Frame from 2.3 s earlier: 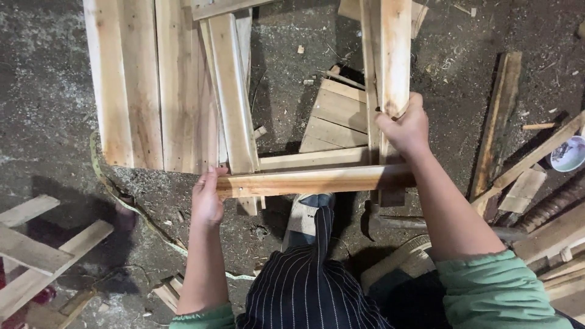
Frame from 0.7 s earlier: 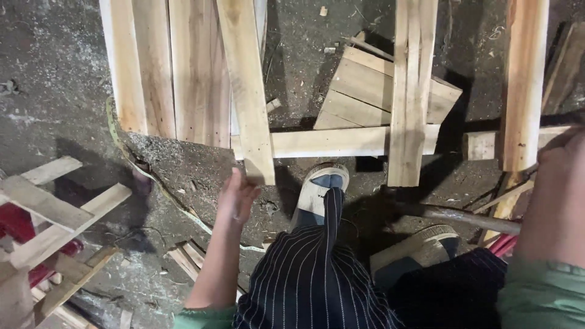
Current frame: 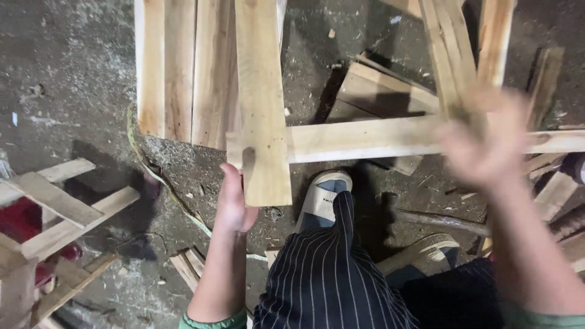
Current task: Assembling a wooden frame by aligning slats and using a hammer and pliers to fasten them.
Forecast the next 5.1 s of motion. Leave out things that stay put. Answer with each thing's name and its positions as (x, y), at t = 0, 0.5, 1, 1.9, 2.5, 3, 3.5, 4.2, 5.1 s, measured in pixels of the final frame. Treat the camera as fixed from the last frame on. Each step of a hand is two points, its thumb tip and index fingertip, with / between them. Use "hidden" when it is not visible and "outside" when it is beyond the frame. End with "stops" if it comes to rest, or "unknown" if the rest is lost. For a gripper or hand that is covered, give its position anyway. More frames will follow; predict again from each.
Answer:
pale wooden slat frame: (450, 59) outside outside (346, 1) outside (334, 29) (349, 57) (358, 63) (351, 40)
red-handled pliers: (500, 256) (500, 256) (500, 256) (500, 256) (500, 256) (500, 256) (507, 245) (572, 221) (416, 171)
left hand: (223, 162)/(263, 152) (235, 161)/(267, 139) (233, 193)/(220, 160) (403, 172)/(365, 141) (399, 160)/(362, 105) (359, 164)/(331, 137) (349, 171)/(335, 148) (365, 171)/(360, 151) (383, 174)/(392, 144)
right hand: (428, 117)/(465, 135) outside unknown

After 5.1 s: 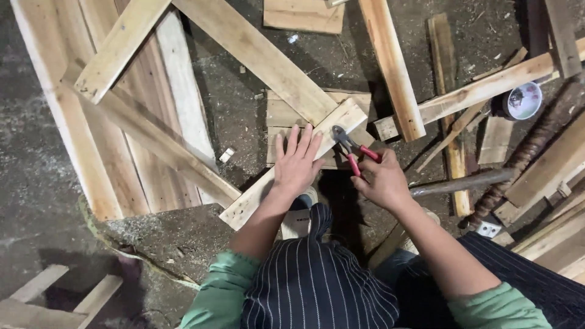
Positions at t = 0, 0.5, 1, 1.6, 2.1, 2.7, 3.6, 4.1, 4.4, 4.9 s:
pale wooden slat frame: (261, 57) (261, 62) (258, 65) (259, 68) (261, 67) (254, 71) (286, 80) (281, 78) (276, 87) (275, 87)
red-handled pliers: (352, 149) (338, 144) (332, 136) (327, 125) (329, 130) (275, 144) (140, 165) (37, 175) (298, 187) (287, 163)
left hand: (324, 162)/(319, 133) (323, 154)/(320, 133) (335, 168)/(317, 129) (335, 166)/(317, 128) (339, 171)/(318, 128) (333, 161)/(318, 130) (339, 176)/(331, 144) (345, 171)/(328, 136) (337, 182)/(321, 140) (337, 180)/(319, 139)
right hand: (355, 182)/(360, 168) (359, 179)/(365, 166) (358, 182)/(370, 158) (349, 183)/(370, 163) (377, 152)/(381, 137) (345, 179)/(361, 163) (331, 183)/(341, 184) (340, 194)/(341, 194) (388, 216)/(402, 199) (361, 198)/(363, 185)

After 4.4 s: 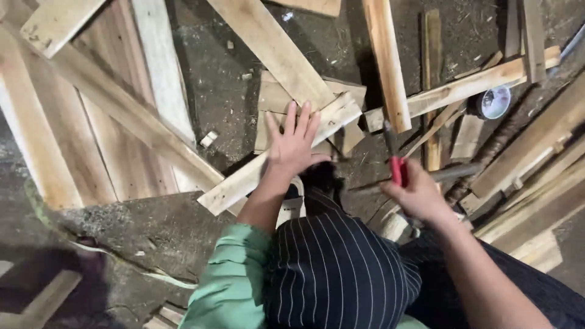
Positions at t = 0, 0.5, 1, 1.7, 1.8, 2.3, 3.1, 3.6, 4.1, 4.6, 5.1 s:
pale wooden slat frame: (272, 48) (272, 47) (271, 50) (272, 51) (273, 52) (273, 52) (273, 51) (273, 55) (270, 49) (266, 54) (272, 63)
red-handled pliers: (395, 160) (344, 147) (342, 143) (344, 147) (344, 144) (344, 145) (342, 146) (339, 155) (384, 174) (349, 157) (352, 137)
left hand: (330, 157)/(319, 112) (331, 155)/(317, 110) (330, 153)/(316, 110) (331, 154)/(317, 111) (332, 154)/(316, 111) (332, 154)/(317, 112) (325, 155)/(318, 113) (330, 154)/(318, 116) (320, 152)/(315, 114) (326, 156)/(313, 115) (330, 155)/(314, 114)
right hand: (382, 191)/(394, 175) (352, 174)/(355, 160) (342, 170)/(350, 160) (342, 171)/(351, 162) (342, 169)/(351, 159) (342, 169)/(351, 160) (344, 179)/(359, 163) (332, 169)/(326, 172) (376, 205)/(389, 191) (356, 176)/(363, 167) (366, 146)/(369, 140)

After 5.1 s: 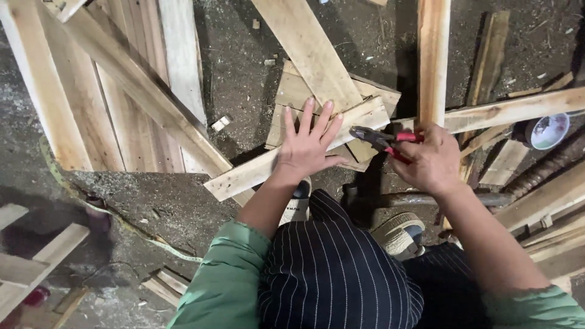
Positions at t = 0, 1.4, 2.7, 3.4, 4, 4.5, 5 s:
pale wooden slat frame: (306, 48) (307, 56) (318, 54) (304, 43) (304, 39) (300, 35) (301, 32)
red-handled pliers: (379, 141) (376, 120) (389, 131) (380, 138) (370, 146) (368, 146) (361, 156)
left hand: (352, 158)/(342, 112) (348, 163)/(340, 120) (347, 165)/(345, 124) (346, 158)/(341, 118) (349, 152)/(343, 114) (348, 153)/(343, 114) (345, 148)/(343, 112)
right hand: (393, 153)/(397, 147) (396, 114)/(386, 101) (412, 132)/(411, 110) (403, 152)/(400, 139) (370, 165)/(378, 160) (369, 169)/(383, 154) (351, 189)/(369, 178)

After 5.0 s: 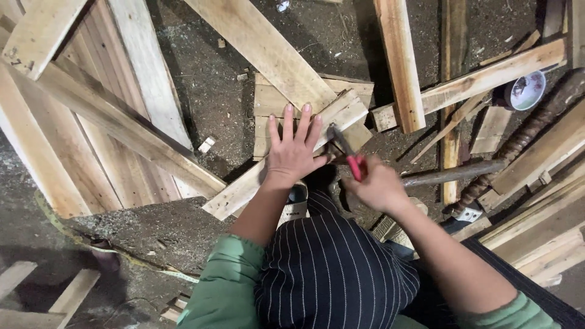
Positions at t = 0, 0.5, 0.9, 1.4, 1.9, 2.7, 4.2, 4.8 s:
red-handled pliers: (348, 152) (355, 151) (351, 151) (354, 145) (353, 142) (346, 156) (353, 142) (349, 140)
right hand: (344, 186)/(360, 171) (360, 176)/(378, 159) (357, 176)/(362, 162) (355, 170)/(361, 160) (357, 163)/(374, 139) (335, 178)/(338, 178) (352, 172)/(358, 158) (352, 159)/(372, 131)

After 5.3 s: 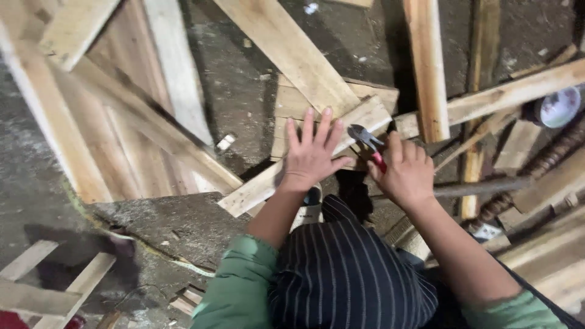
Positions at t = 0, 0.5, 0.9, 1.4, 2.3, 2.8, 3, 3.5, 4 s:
pale wooden slat frame: (289, 49) (298, 51) (301, 54) (310, 54) (308, 60) (327, 45) (302, 43) (298, 45) (293, 57)
red-handled pliers: (369, 144) (367, 153) (366, 160) (355, 164) (370, 171) (419, 199) (530, 205) (545, 183) (555, 131)
left hand: (350, 152)/(342, 118) (354, 151)/(345, 118) (353, 149)/(349, 120) (354, 150)/(352, 119) (357, 154)/(350, 124) (365, 154)/(363, 120) (359, 158)/(350, 123) (359, 152)/(349, 115) (338, 159)/(313, 128)
right hand: (375, 165)/(397, 132) (344, 181)/(366, 174) (345, 176)/(360, 172) (334, 161)/(346, 169) (380, 158)/(355, 165) (417, 234)/(400, 225) (506, 220)/(502, 213) (555, 158)/(551, 162) (543, 134)/(545, 132)

